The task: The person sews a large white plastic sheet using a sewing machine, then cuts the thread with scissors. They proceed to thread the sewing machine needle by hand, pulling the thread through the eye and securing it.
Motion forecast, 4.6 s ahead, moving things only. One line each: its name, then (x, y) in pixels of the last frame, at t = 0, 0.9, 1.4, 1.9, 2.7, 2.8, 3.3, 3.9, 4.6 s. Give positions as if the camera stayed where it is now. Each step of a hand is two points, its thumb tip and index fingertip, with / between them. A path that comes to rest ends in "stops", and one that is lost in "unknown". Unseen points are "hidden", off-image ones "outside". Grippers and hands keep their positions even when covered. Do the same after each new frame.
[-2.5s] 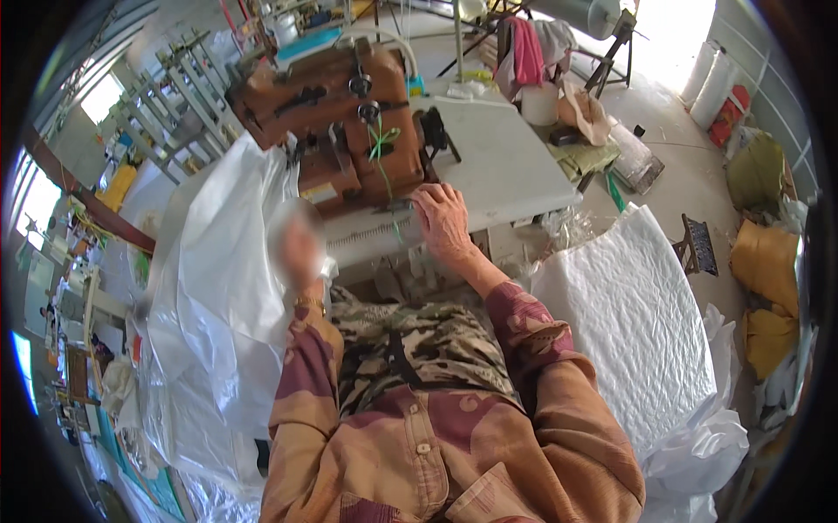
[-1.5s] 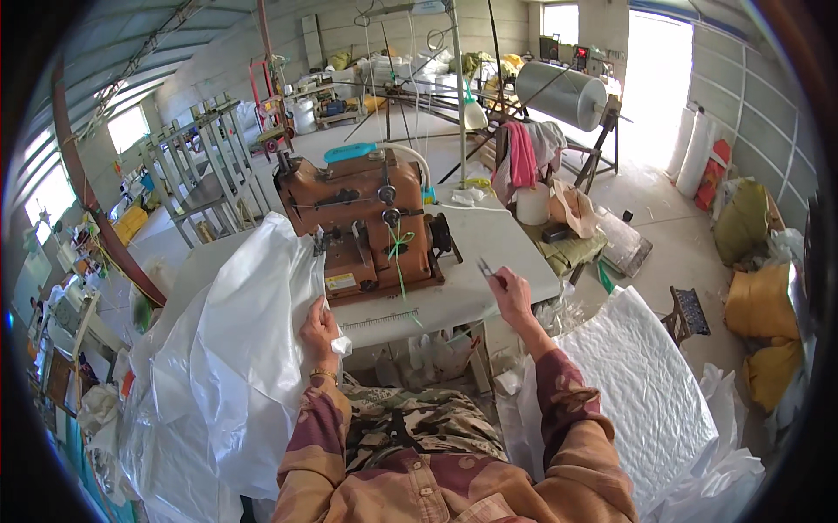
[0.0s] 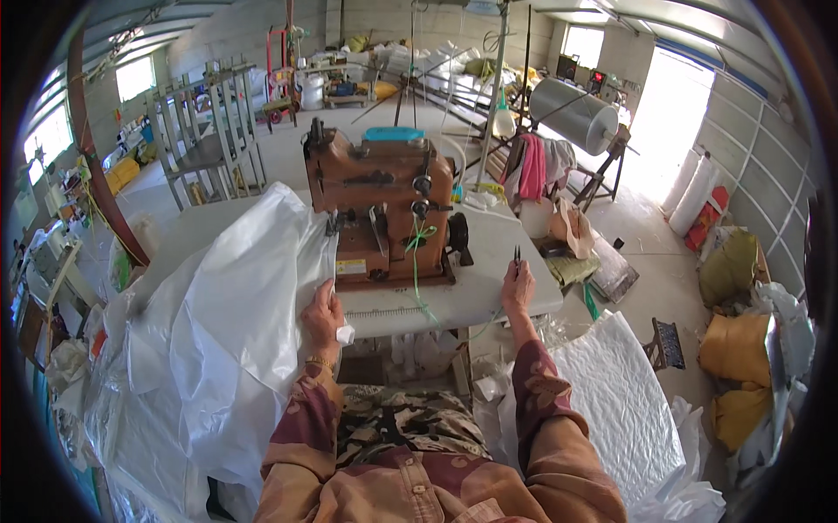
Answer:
large white plastic sheet: (236, 327) (240, 318) (241, 323) (238, 325) (244, 314) (243, 313) (242, 314) (251, 315) (249, 314)
left hand: (333, 297)/(329, 280) (335, 298)/(334, 281) (337, 298)/(334, 281) (336, 297)/(333, 281) (331, 298)/(329, 281) (331, 297)/(329, 280) (325, 293)/(323, 279) (324, 287)/(321, 273) (319, 285)/(318, 271)

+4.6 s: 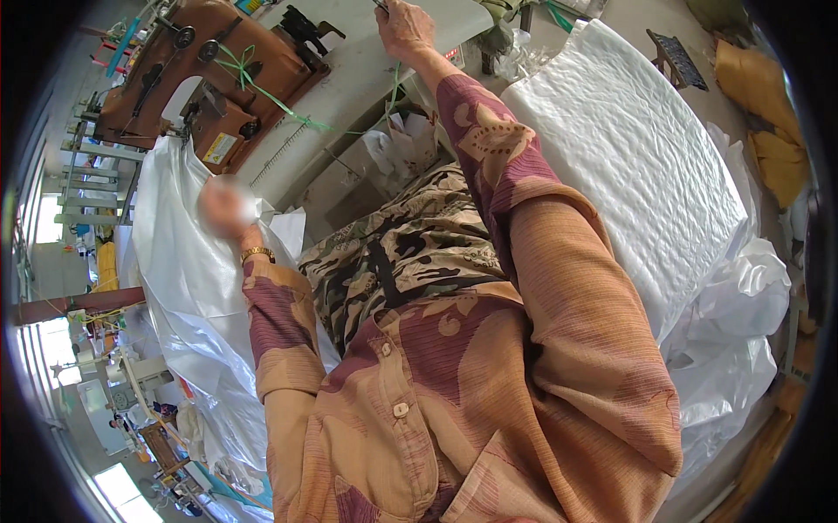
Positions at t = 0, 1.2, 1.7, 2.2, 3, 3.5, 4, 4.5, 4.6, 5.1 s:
large white plastic sheet: (190, 268) (132, 295) (155, 274) (136, 279) (131, 258) (131, 259) (135, 258) (158, 219) (167, 209) (161, 201)
left hand: (220, 185)/(210, 176) (150, 270)/(143, 267) (177, 242)/(178, 242) (188, 235)/(189, 236) (188, 238)/(188, 239) (187, 238)/(187, 240) (187, 240)/(187, 240) (193, 248)/(190, 241) (193, 251)/(190, 241) (188, 243)/(183, 236)
right hand: (381, 5)/(390, 8) (389, 13)/(401, 13) (390, 14)/(402, 14) (396, 14)/(405, 12) (388, 14)/(402, 12) (388, 15)/(402, 13) (386, 14)/(400, 14) (380, 17)/(388, 15) (383, 23)/(387, 19) (394, 36)/(388, 28)

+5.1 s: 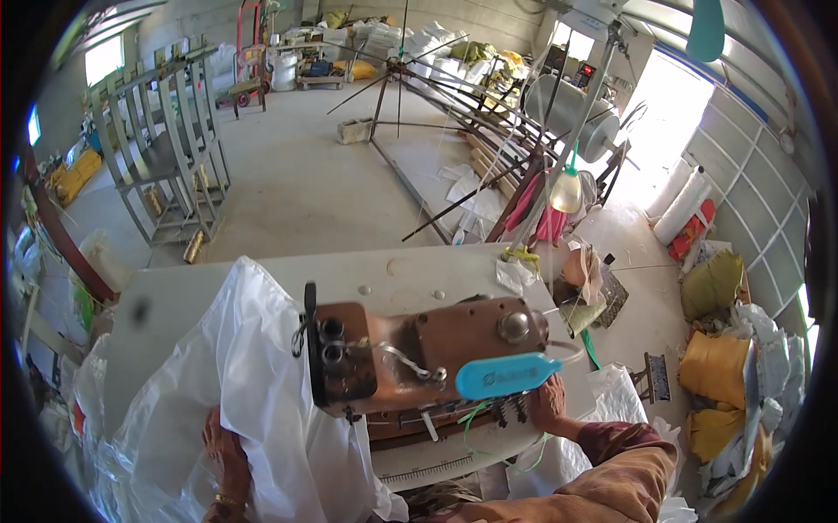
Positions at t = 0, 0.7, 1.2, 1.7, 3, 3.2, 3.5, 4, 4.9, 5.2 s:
small metal thread snips: hidden hidden hidden hidden (563, 92) (561, 73) (564, 55) (557, 50) stops
large white plastic sheet: (249, 399) (233, 368) (222, 370) (217, 376) outside stops
thin white sewing thread: hidden (485, 255) (485, 255) (485, 255) (532, 159) (528, 143) (529, 124) (516, 92) (512, 83) (508, 78)
left hand: (234, 431)/(227, 413) (237, 433)/(229, 414) (242, 437)/(233, 417) (216, 439)/(219, 424) (520, 39)/(521, 44) (531, 35)/(531, 42) (545, 35)/(550, 45) (540, 35)/(540, 41) (544, 44)/(542, 50) (541, 35)/(540, 41)
right hand: (532, 391)/(534, 383) (536, 391)/(539, 379) (536, 391)/(539, 381) (535, 388)/(537, 380) (573, 98)/(561, 100) (568, 72)/(555, 75) (571, 58)/(563, 55) (559, 48)/(554, 47) stops

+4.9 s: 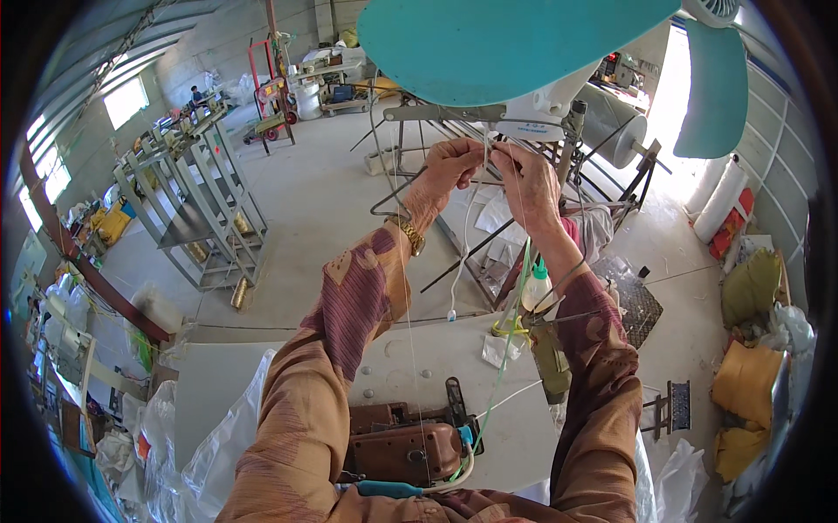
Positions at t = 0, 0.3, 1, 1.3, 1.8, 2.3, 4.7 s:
small metal thread snips: (509, 158) (503, 156) (511, 200) (502, 193) (508, 183) (510, 214) (553, 369)
thin white sewing thread: (492, 150) (483, 146) (478, 183) (471, 185) (469, 183) (479, 175) (458, 125)
left hand: (487, 151)/(485, 159) (479, 142)/(480, 150) (465, 170)/(469, 172) (473, 193)/(475, 193) (463, 186)/(465, 188) (455, 133)/(460, 132) (454, 119)/(444, 132)
right hand: (496, 155)/(498, 148) (498, 158)/(499, 149) (487, 195)/(497, 188) (478, 186)/(485, 186) (489, 180)/(493, 187) (494, 211)/(500, 215) (543, 363)/(544, 372)

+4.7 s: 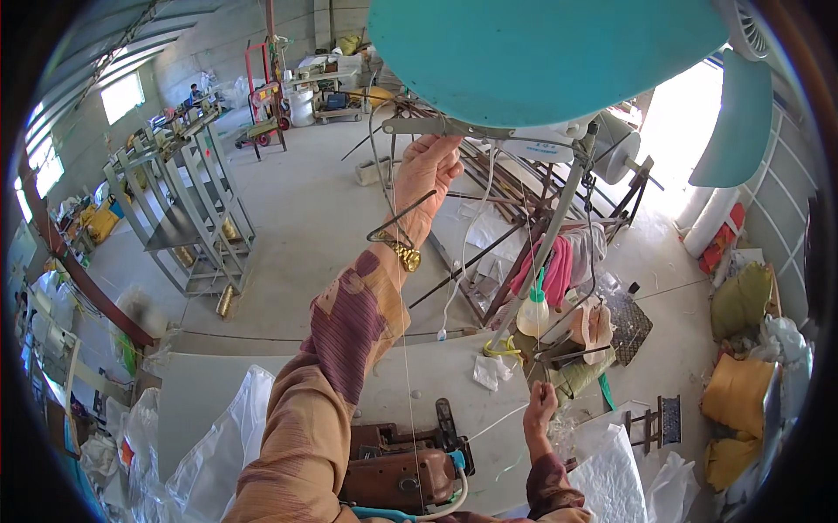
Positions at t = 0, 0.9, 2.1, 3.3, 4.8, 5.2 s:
small metal thread snips: (545, 390) hidden (510, 433) stops
thin white sewing thread: (461, 141) (452, 140) stops
right hand: (535, 384)/(536, 393) (517, 425)/(517, 434) (507, 432)/(510, 435) stops

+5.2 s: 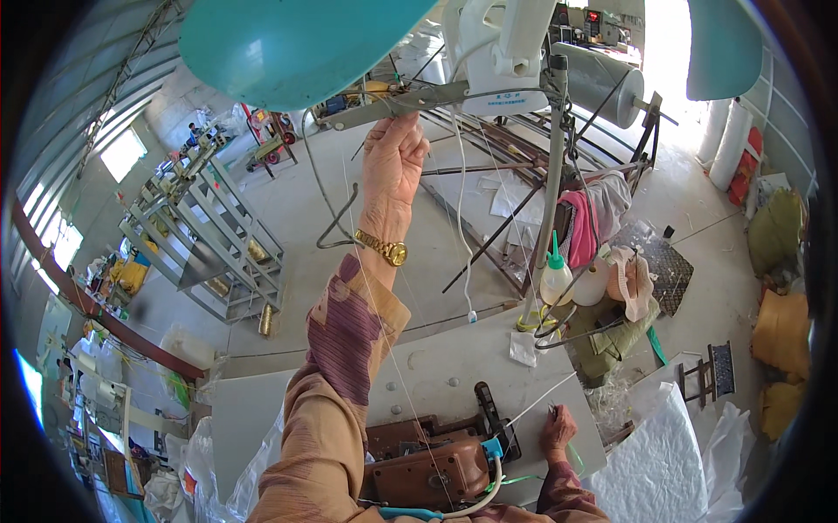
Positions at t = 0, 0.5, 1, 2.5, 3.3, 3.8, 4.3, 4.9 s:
small metal thread snips: (553, 413) (553, 413) (553, 413) (552, 409) (553, 411) (567, 387) (588, 342) (531, 230)
left hand: (412, 109)/(405, 120) (409, 110)/(405, 119) (408, 110)/(399, 129) (415, 108)/(402, 127) (421, 110)/(413, 122) (420, 108)/(415, 122) (423, 108)/(422, 117) (422, 110)/(420, 111)
right hand: (551, 413)/(555, 413) (551, 413)/(555, 413) (551, 413)/(555, 413) (551, 412)/(555, 412) (552, 411)/(556, 413) (560, 405)/(562, 412) (594, 333)/(589, 337) (523, 223)/(502, 226)

